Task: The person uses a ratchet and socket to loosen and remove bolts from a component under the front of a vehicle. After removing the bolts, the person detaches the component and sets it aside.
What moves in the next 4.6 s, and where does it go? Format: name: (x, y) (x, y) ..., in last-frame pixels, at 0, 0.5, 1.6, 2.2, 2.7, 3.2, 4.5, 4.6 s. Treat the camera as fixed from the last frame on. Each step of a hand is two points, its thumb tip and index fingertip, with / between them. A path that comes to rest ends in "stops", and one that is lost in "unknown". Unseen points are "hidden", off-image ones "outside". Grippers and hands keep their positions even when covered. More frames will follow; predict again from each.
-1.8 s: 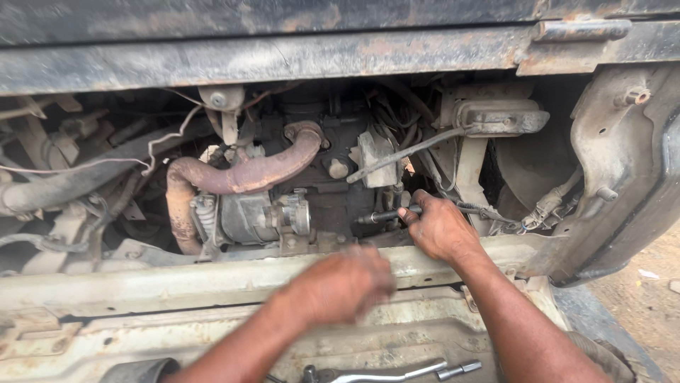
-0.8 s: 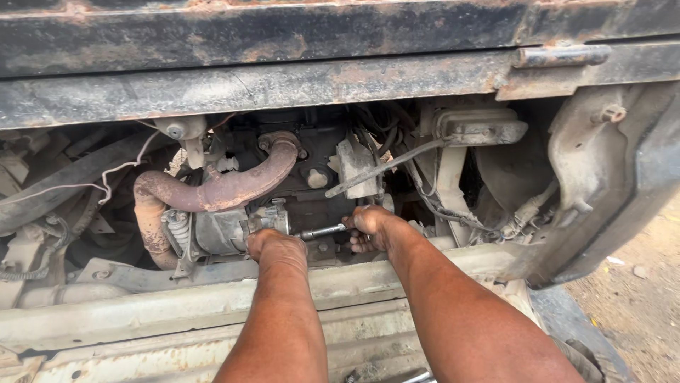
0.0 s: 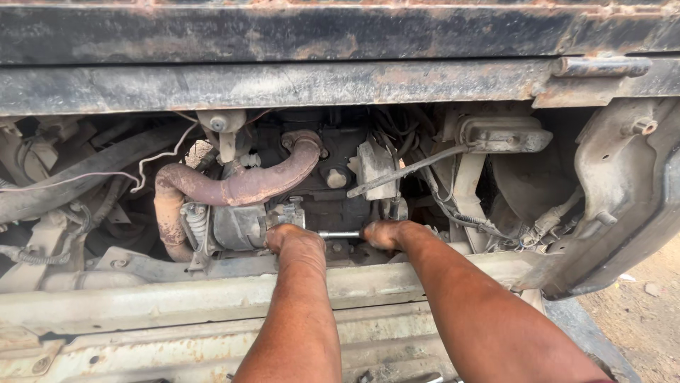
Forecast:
chrome socket extension bar: (338, 234) (343, 231) (349, 234) (364, 232) (368, 230) (367, 232) (371, 228) (371, 229)
metal ratchet wrench: (430, 380) (430, 380) hidden hidden (359, 368) (362, 360) (482, 215) (448, 197)
left hand: (314, 265)/(308, 252) (319, 248)/(303, 244) (325, 233)/(317, 229) (353, 242)/(354, 230) (351, 243)/(377, 222) (353, 243)/(376, 224) (364, 240)/(375, 224) (367, 238)/(375, 224)
right hand: (359, 231)/(368, 241) (376, 236)/(365, 224) (369, 224)/(363, 222) (372, 222)/(377, 225) (355, 369)/(352, 349) outside/(341, 381) (418, 225)/(423, 211) (413, 211)/(416, 203)

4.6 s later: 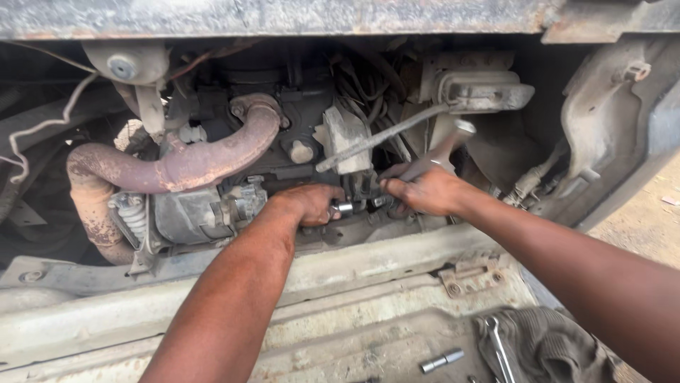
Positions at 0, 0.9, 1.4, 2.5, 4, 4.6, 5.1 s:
chrome socket extension bar: (340, 207) (343, 209) (341, 210) (344, 205) (329, 194) stops
metal ratchet wrench: (423, 167) (387, 169) (383, 168) (396, 187) (413, 174) stops
left hand: (336, 218)/(344, 202) (336, 221)/(343, 208) (336, 221)/(344, 206) (341, 214)/(337, 207) (343, 215)/(354, 204) (342, 202)/(345, 196) (352, 211)/(352, 201)
right hand: (385, 185)/(387, 177) (359, 179)/(364, 191) (368, 164)/(372, 186) (375, 191)/(371, 198) (411, 162)/(401, 178) (407, 158)/(398, 174) (405, 161)/(398, 176)

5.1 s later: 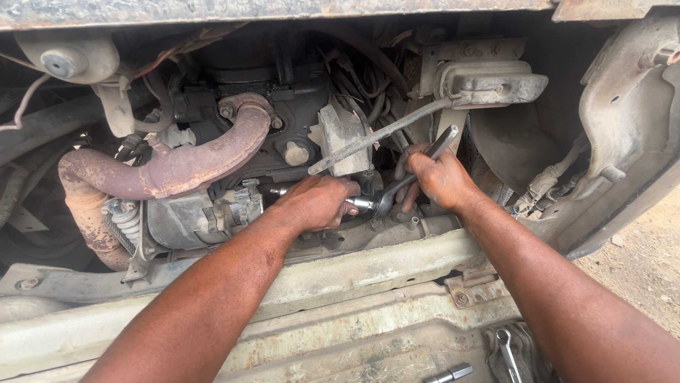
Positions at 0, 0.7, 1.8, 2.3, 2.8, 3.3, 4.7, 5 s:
chrome socket extension bar: (327, 198) (312, 189) (317, 220) (316, 217) (322, 219) (321, 216) (351, 217) (356, 223)
metal ratchet wrench: (416, 172) (400, 172) (384, 189) (381, 189) (380, 189) (382, 199) (398, 203) (388, 215)
left hand: (355, 215)/(355, 203) (277, 217)/(272, 205) (292, 253)/(281, 242) (293, 249)/(281, 237) (300, 234)/(284, 238) (298, 238)/(281, 238) (331, 239)/(330, 227) (348, 233)/(358, 196)
right hand: (411, 160)/(404, 177) (394, 167)/(387, 174) (372, 181)/(370, 184) (367, 179)/(367, 182) (362, 193)/(368, 179) (379, 211)/(372, 196) (364, 217)/(375, 221) (377, 223)/(379, 224)

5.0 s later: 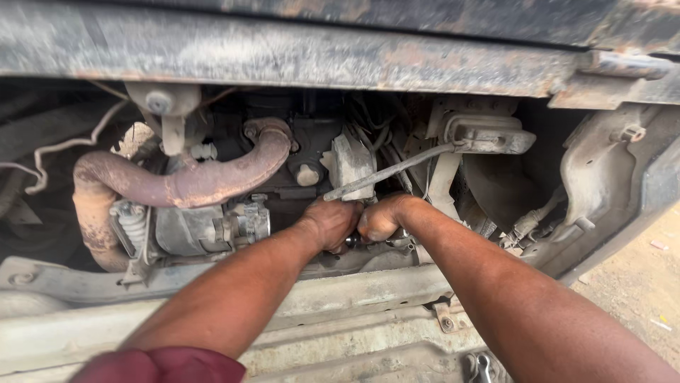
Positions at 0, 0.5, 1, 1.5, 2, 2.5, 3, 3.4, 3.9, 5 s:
chrome socket extension bar: (351, 239) (350, 238) (350, 236) (350, 235) (343, 233) (344, 236) (313, 239) (315, 236) (311, 233) (320, 241)
metal ratchet wrench: (380, 234) (389, 240) (377, 230) (384, 248) (381, 249) (384, 245) (382, 242) (384, 232) (378, 211) (371, 204)
left hand: (343, 249)/(354, 214) (345, 245)/(353, 229) (345, 235)/(348, 227) (337, 240)/(350, 225) (334, 243)/(358, 216) (333, 236)/(338, 216) (281, 259)/(268, 257) (287, 256)/(274, 250) (292, 256)/(281, 248) (286, 269)/(279, 250)
right hand: (370, 241)/(371, 242) (349, 235)/(364, 243) (331, 245)/(375, 258) (373, 286)/(373, 250) (380, 284)/(373, 234) (373, 260)/(376, 237) (389, 257)/(379, 234) (394, 238)/(387, 231) (385, 188)/(393, 197) (381, 174)/(383, 190)

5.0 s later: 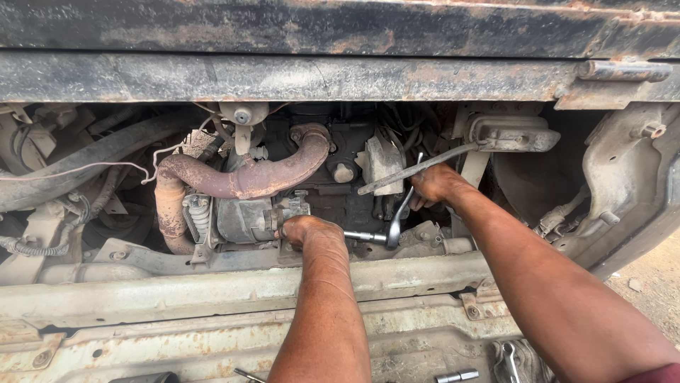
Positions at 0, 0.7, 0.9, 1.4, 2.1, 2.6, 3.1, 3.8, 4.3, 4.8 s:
chrome socket extension bar: (356, 235) (364, 239) (348, 228) (319, 232) (331, 232) (328, 232) (328, 229) (379, 231) (361, 215) (363, 210)
metal ratchet wrench: (405, 202) (410, 210) (403, 194) (402, 204) (397, 215) (407, 223) (407, 229) (417, 232) (439, 216) (442, 216)
left hand: (326, 257)/(320, 241) (338, 244)/(323, 239) (376, 227)/(367, 214) (377, 234)/(383, 225) (372, 223)/(377, 215) (372, 228)/(376, 220) (368, 225)/(372, 217) (373, 233)/(374, 221) (379, 227)/(381, 219) (381, 227)/(388, 220)
right hand: (415, 174)/(416, 190) (411, 196)/(423, 200) (418, 192)/(427, 187) (409, 187)/(416, 178) (385, 197)/(395, 198) (387, 253)/(401, 224) (393, 272)/(391, 234) (416, 239)/(409, 221) (437, 213)/(430, 215) (448, 205)/(439, 215)

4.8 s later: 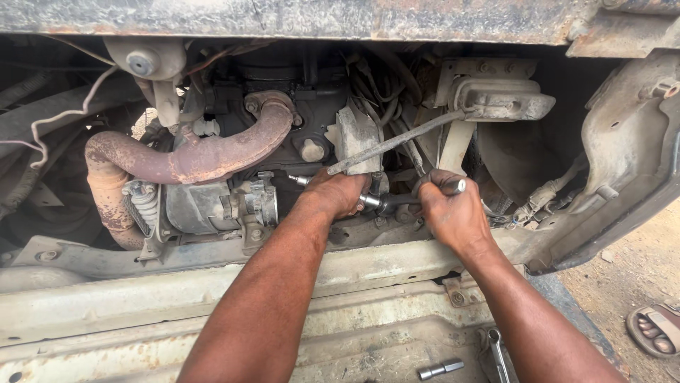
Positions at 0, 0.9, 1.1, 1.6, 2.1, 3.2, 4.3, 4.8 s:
chrome socket extension bar: (335, 190) (330, 200) (325, 195) (321, 192) (326, 194) (337, 203) (337, 215) (321, 209)
metal ratchet wrench: (421, 195) (416, 204) (421, 195) (424, 190) (424, 197) (426, 190) (404, 170) (387, 174)
left hand: (355, 209)/(363, 201) (347, 209)/(354, 206) (351, 209)/(367, 196) (342, 202)/(358, 189) (345, 211)/(362, 195) (360, 214)/(370, 201) (289, 229)/(265, 218) (299, 239)/(285, 229)
right hand: (428, 182)/(418, 194) (393, 207)/(391, 195) (399, 193)/(394, 193) (412, 188)/(409, 187) (403, 195)/(401, 194) (403, 187)/(399, 193) (390, 159)/(402, 169) (377, 172)/(379, 179)

